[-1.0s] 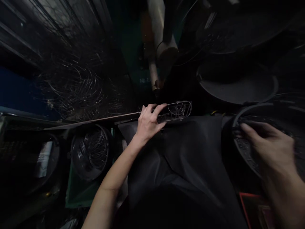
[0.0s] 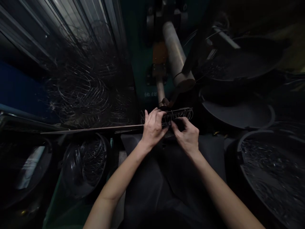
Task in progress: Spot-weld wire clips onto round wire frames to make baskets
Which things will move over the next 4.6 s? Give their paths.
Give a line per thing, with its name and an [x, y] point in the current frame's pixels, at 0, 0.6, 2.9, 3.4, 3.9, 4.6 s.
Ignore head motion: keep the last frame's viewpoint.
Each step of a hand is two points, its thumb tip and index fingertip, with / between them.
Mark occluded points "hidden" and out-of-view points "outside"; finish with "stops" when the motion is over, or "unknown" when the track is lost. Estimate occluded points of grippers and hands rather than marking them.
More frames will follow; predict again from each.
round wire basket with grid bottom: [169, 117] [169, 114] hidden [170, 127] [169, 126] [172, 120]
small wire clip: hidden hidden hidden hidden [187, 134] [173, 122]
right hand: [173, 121]/[173, 121] [173, 118]/[173, 118] [238, 158]/[241, 167] unknown

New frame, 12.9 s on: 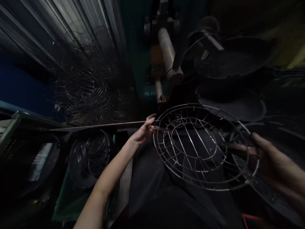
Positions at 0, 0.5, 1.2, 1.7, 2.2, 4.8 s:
round wire basket with grid bottom: [200, 145] [144, 146] [144, 147] [147, 144] [146, 125] [140, 101]
left hand: [153, 116]/[158, 113] [115, 154]/[111, 146] [114, 156]/[113, 148] [109, 149]/[110, 140] [105, 119]/[117, 118] [104, 99]/[106, 99]

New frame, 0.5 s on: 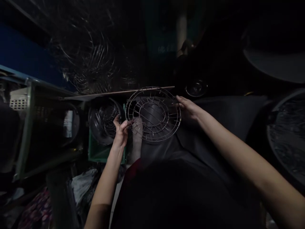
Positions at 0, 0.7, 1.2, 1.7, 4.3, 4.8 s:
round wire basket with grid bottom: [153, 114] [153, 115] [157, 113] [156, 91] [150, 55] [154, 57]
left hand: [125, 121]/[121, 114] [125, 122]/[123, 116] [119, 117]/[119, 109] [109, 83]/[123, 83] [98, 48]/[104, 53] [104, 61]/[107, 64]
right hand: [175, 95]/[172, 100] [183, 105]/[176, 107] [191, 100]/[184, 94] [203, 76]/[191, 78] [207, 48]/[189, 53] [207, 49]/[190, 56]

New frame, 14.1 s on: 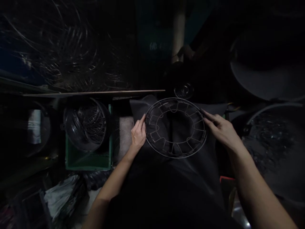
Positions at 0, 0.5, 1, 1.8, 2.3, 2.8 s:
round spoked wire frame with open centre: [175, 128] [177, 122] [170, 112] [184, 110] [184, 109] [162, 120]
large thin wire ring: [175, 127] [177, 121] [170, 111] [185, 109] [185, 108] [162, 120]
left hand: [146, 125]/[146, 116] [143, 119]/[143, 112] [137, 113]/[137, 104] [147, 111]/[147, 102] [147, 110]/[146, 102] [135, 115]/[136, 107]
right hand: [207, 122]/[204, 113] [206, 121]/[206, 113] [182, 143]/[199, 123] [189, 144]/[212, 128] unknown

